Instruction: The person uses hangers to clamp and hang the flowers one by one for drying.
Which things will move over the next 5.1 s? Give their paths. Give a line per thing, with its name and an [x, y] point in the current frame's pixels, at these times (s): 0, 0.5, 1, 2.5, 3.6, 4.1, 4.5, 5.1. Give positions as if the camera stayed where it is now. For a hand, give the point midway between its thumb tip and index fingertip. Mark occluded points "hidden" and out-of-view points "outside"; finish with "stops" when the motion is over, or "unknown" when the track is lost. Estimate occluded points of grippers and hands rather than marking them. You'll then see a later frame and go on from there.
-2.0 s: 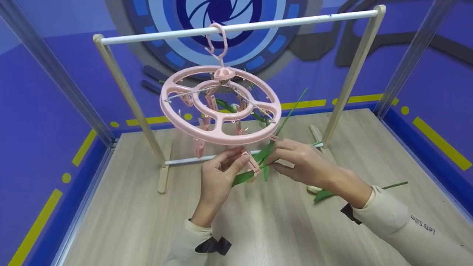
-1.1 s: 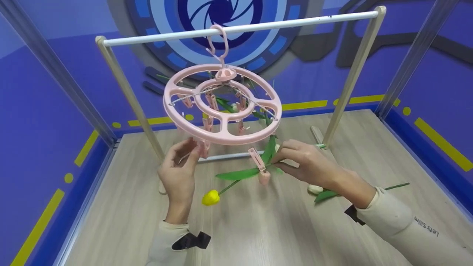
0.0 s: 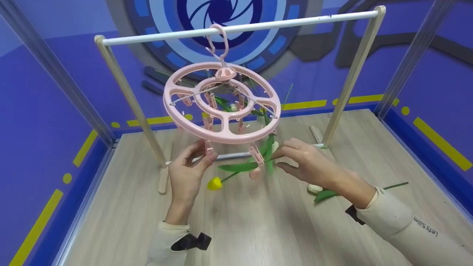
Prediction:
yellow tulip: [259, 163] [258, 156] [265, 146] stops
white tulip: [333, 194] [333, 194] [333, 194] [333, 194] [347, 191] [347, 192] [344, 184] [328, 175]
left hand: [213, 151] [218, 155] [222, 157] stops
right hand: [277, 167] [278, 163] [279, 169] [339, 175] [359, 196] [362, 197] [359, 190] [340, 180]

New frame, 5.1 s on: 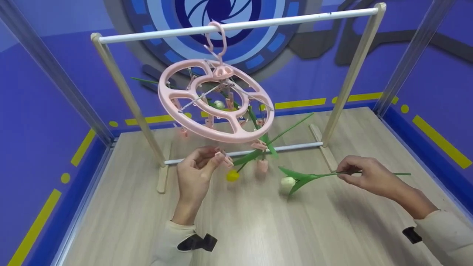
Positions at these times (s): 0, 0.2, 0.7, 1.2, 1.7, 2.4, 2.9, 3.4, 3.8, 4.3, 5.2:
white tulip: [330, 174] [323, 173] [304, 170] [285, 166] [272, 166] [264, 163] [263, 164] [261, 164] [260, 165] [260, 165] [258, 158]
left hand: [224, 156] [225, 155] [232, 155] [237, 155] [242, 155] [246, 155] [246, 155] [248, 155] [249, 156] [250, 157] [241, 153]
right hand: [340, 179] [334, 177] [316, 172] [298, 168] [284, 167] [273, 167] [270, 167] [267, 168] [265, 169] [264, 170] [276, 161]

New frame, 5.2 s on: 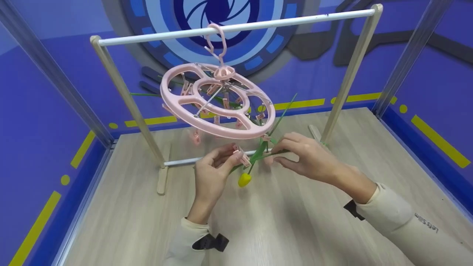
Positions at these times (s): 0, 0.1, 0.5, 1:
white tulip: [258, 159] [257, 157] [253, 155] [253, 149]
left hand: [240, 153] [238, 153] [230, 153] [228, 153]
right hand: [276, 161] [281, 159] [296, 155] [310, 151]

